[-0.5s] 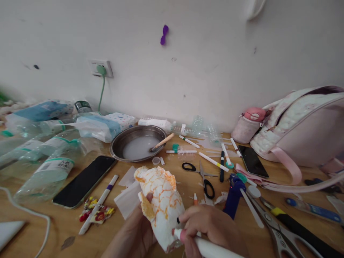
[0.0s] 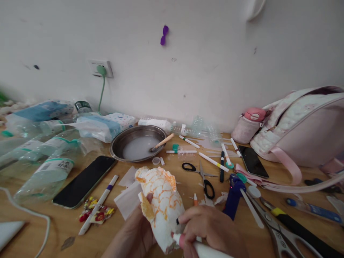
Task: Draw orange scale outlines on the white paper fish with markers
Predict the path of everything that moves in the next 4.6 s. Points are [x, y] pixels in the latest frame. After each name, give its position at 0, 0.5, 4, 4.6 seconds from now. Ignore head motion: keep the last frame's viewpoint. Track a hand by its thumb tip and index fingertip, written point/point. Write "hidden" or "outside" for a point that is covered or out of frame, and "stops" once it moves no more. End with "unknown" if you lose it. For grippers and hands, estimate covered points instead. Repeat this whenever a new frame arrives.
left hand: [157, 195]/[170, 186] [157, 194]/[170, 186] [150, 211]/[161, 185] [157, 196]/[171, 190]
right hand: [188, 229]/[185, 242] [187, 229]/[184, 240] [207, 226]/[202, 209] [179, 183]/[183, 185]

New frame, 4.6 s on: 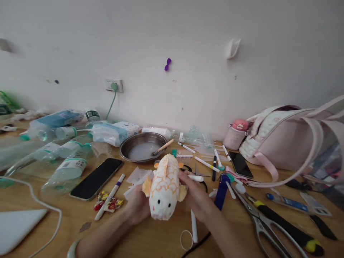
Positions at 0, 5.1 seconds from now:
white paper fish with orange scales: [164, 186] [185, 195]
left hand: [162, 182]/[172, 179] [185, 174]/[180, 173]

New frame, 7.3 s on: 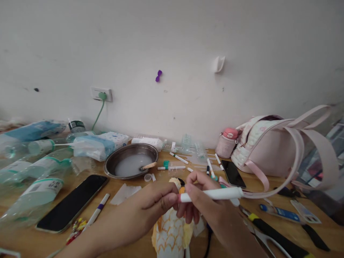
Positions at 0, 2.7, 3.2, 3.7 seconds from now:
white marker with blue band: hidden outside [210, 225] [194, 197]

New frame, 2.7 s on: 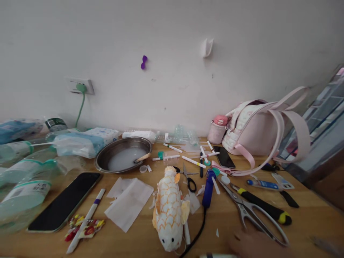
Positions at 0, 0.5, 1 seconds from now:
white marker with blue band: [218, 256] [205, 203] [190, 182]

